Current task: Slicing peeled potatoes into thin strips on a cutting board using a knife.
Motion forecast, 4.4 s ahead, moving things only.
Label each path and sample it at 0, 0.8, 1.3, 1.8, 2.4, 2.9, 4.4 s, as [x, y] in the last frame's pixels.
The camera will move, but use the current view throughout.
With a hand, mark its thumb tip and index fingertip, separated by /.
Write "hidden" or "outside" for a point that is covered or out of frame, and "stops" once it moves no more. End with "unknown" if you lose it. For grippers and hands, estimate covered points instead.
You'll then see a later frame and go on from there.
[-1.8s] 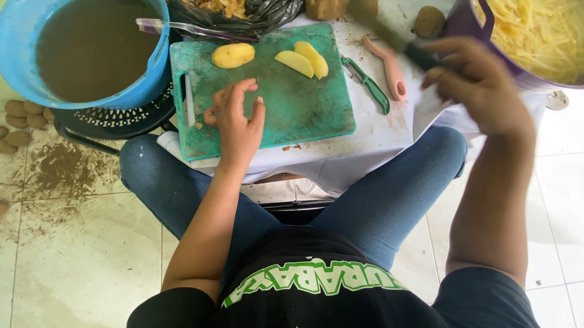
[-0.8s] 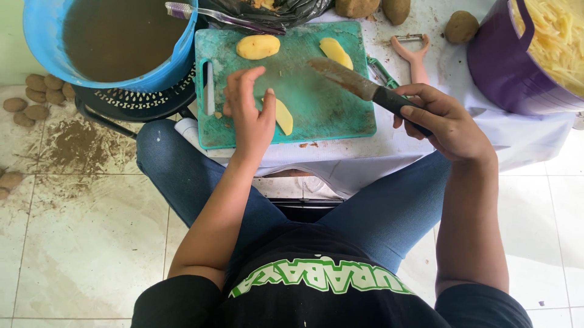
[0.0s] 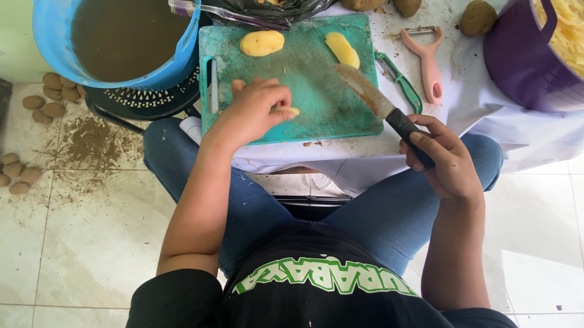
black-handled kitchen knife: [388, 112] [348, 111] [334, 102] [325, 85] [336, 94] [330, 93] [326, 90]
peeled potato slice: [287, 111] [321, 99] stops
left hand: [294, 115]/[286, 113] [319, 95]/[319, 89] [322, 96]/[318, 90] [320, 96]/[316, 91] [320, 91]/[317, 92] stops
right hand: [415, 138]/[405, 116] [357, 143]/[361, 124] [341, 131]/[337, 103] [337, 121]/[328, 99] [348, 129]/[343, 107] [342, 125]/[334, 104] [341, 128]/[333, 104]

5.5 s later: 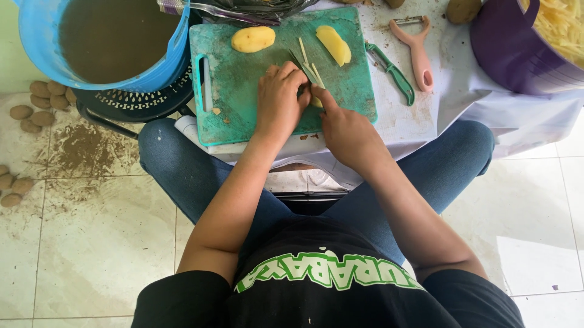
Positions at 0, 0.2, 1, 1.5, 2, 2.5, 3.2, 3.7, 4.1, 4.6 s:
black-handled kitchen knife: [309, 81] [322, 100] [316, 95] [322, 105] [318, 96] [312, 92] [324, 99] [317, 97] [321, 106] [324, 95]
right hand: [330, 117]/[318, 97] [339, 136]/[326, 112] [333, 130]/[325, 106] [339, 141]/[328, 116] [334, 127]/[326, 104] [329, 125]/[319, 98] [339, 131]/[331, 108] [331, 128]/[322, 104] [337, 140]/[328, 116] [338, 124]/[330, 100]

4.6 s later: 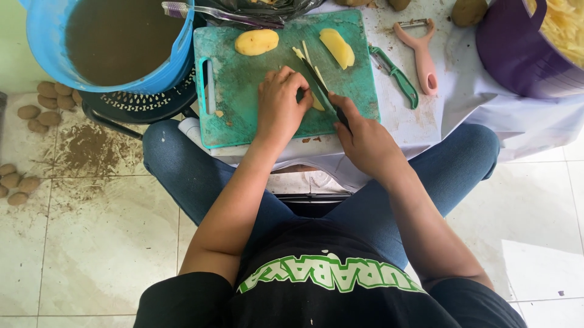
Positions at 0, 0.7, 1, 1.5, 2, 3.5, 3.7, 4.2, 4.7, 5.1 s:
black-handled kitchen knife: [327, 97] [314, 93] [332, 123] [321, 98] [314, 90] [337, 129] [323, 104] [320, 104] [335, 125] [322, 94]
right hand: [340, 126]/[332, 102] [331, 128]/[320, 105] [349, 159]/[343, 131] [335, 121]/[328, 101] [329, 121]/[320, 102] [354, 158]/[345, 136] [339, 132]/[331, 110] [337, 134]/[328, 114] [352, 159]/[343, 136] [335, 124]/[327, 101]

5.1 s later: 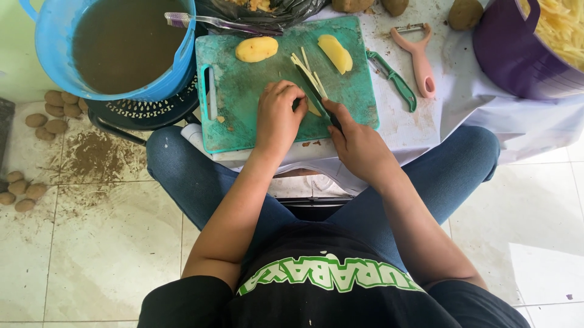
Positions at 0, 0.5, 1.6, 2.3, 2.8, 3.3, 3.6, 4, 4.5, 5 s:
black-handled kitchen knife: [321, 101] [321, 112] [322, 115] [329, 125] [321, 108] [322, 116] [312, 105] [332, 130] [320, 112] [311, 105]
right hand: [334, 130]/[327, 108] [334, 139]/[327, 117] [336, 140]/[330, 117] [344, 157]/[335, 132] [333, 136]/[326, 111] [334, 143]/[326, 119] [331, 139]/[320, 115] [349, 162]/[340, 137] [334, 140]/[326, 116] [330, 137]/[320, 114]

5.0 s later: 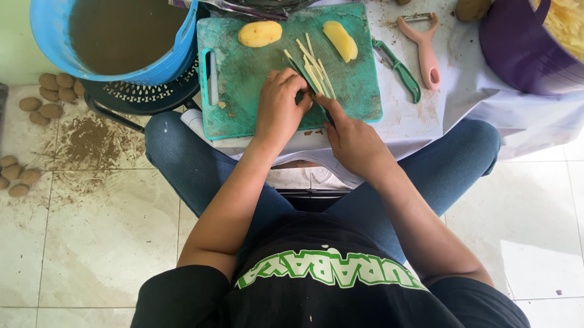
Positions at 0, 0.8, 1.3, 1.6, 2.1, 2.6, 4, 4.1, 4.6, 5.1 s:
black-handled kitchen knife: [313, 93] [325, 107] [331, 121] [328, 101] [314, 97] [343, 121] [350, 125] [349, 127] [345, 109] [344, 113]
left hand: [307, 97]/[303, 94] [308, 97]/[304, 95] [306, 96]/[303, 95] [307, 97]/[304, 97] [307, 98]/[303, 97] [307, 96]/[305, 96] [306, 91]/[307, 90] [305, 91]/[307, 88] [305, 92]/[312, 88] [308, 96]/[321, 86]
right hand: [331, 127]/[321, 103] [338, 134]/[330, 110] [345, 150]/[337, 124] [341, 132]/[334, 108] [333, 132]/[323, 107] [352, 146]/[348, 122] [354, 139]/[347, 112] [357, 137]/[347, 112] [351, 135]/[349, 107] [358, 134]/[349, 107]

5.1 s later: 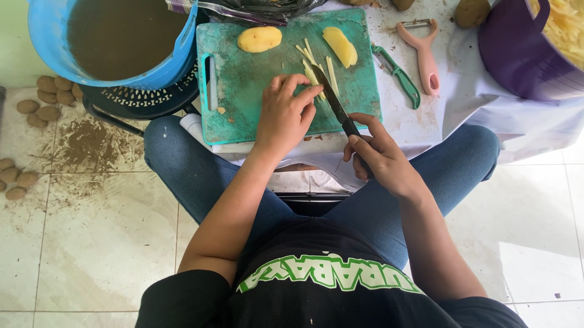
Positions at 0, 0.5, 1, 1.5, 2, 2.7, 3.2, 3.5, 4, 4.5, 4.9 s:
black-handled kitchen knife: [344, 118] [342, 123] [341, 124] [389, 124] [370, 118] [349, 110] [370, 102] [469, 67] outside outside [398, 94]
bunch of thin potato strips: [315, 70] [315, 70] [315, 70] [315, 70] [315, 70] [312, 72] [325, 62] outside hidden hidden hidden
left hand: [308, 101]/[322, 91] [314, 96]/[319, 88] [320, 98]/[322, 90] [306, 99]/[306, 93] [311, 98]/[311, 91] [310, 95]/[313, 86] [304, 91]/[300, 63] [307, 97]/[302, 69] [306, 96]/[302, 68] [306, 99]/[305, 75] [305, 101]/[305, 84]
right hand: [358, 139]/[349, 113] [348, 148]/[345, 123] [348, 151]/[343, 127] [406, 138]/[396, 126] [389, 126]/[374, 119] [366, 117]/[354, 112] [394, 112]/[378, 106] [497, 88]/[476, 74] [583, 40]/outside outside [415, 113]/[406, 93]

